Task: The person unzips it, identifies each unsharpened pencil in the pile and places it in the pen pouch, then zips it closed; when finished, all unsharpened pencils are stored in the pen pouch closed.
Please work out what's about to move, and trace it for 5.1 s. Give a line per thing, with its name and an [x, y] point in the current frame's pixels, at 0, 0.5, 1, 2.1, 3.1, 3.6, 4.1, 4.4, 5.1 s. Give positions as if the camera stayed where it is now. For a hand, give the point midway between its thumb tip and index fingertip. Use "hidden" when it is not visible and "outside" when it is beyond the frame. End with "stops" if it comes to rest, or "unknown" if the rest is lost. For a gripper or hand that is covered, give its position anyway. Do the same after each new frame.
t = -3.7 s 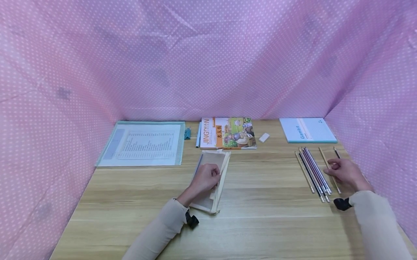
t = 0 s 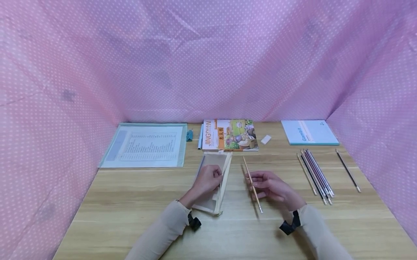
yellow pencil: [252, 184] [236, 187] [227, 189] hidden hidden hidden hidden hidden hidden
right hand: [249, 183] [233, 183] [225, 179] [230, 177] [298, 162] [322, 162] [326, 168] [326, 171] [329, 173]

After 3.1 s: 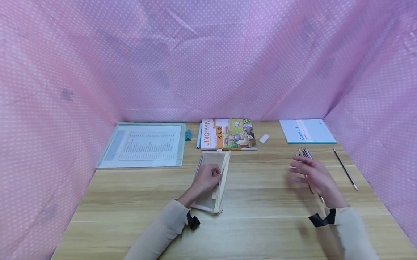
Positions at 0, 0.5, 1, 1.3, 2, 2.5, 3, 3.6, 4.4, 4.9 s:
purple striped pencil: hidden hidden [318, 170] [318, 170] [324, 170] [334, 170] [339, 170] stops
right hand: [295, 161] [319, 161] [323, 167] [324, 170] [326, 171] [337, 172] [339, 169] [320, 169] stops

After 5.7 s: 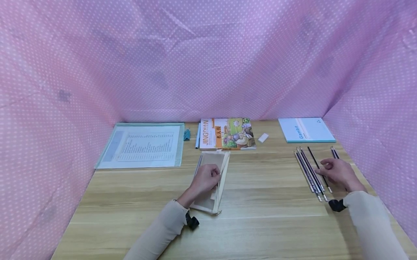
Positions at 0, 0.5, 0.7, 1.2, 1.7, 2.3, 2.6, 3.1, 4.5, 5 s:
black patterned pencil: [319, 170] [323, 171] [325, 170] [324, 170] [321, 169] [298, 174] [285, 176] [265, 182] [227, 184] [222, 183]
right hand: [321, 167] [323, 168] [325, 169] [323, 170] [321, 168] [299, 172] [285, 175] [263, 180] [224, 179] [221, 177]

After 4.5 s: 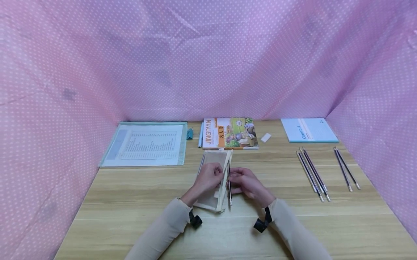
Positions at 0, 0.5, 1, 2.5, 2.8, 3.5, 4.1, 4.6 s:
reddish striped pencil: [315, 169] [315, 169] [315, 169] [315, 169] [315, 169] [317, 169] [326, 168] [335, 168]
right hand: [227, 177] [224, 175] [224, 176] [312, 161] unknown

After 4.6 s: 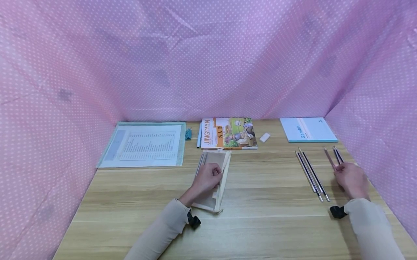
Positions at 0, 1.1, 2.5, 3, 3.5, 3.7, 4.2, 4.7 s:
black pencil: [315, 176] [318, 175] [324, 174] [318, 172] [311, 170] [303, 171] [283, 175] [265, 179]
right hand: [339, 172] [321, 171] [325, 172] unknown

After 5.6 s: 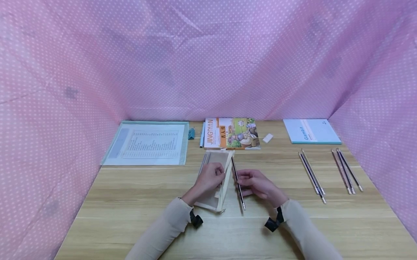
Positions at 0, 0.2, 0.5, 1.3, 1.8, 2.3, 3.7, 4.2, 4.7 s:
black pencil: [238, 183] [235, 183] [228, 183] hidden hidden hidden hidden hidden hidden
right hand: [235, 179] [232, 177] [227, 175] [226, 175] [252, 165] [281, 161] [320, 174] stops

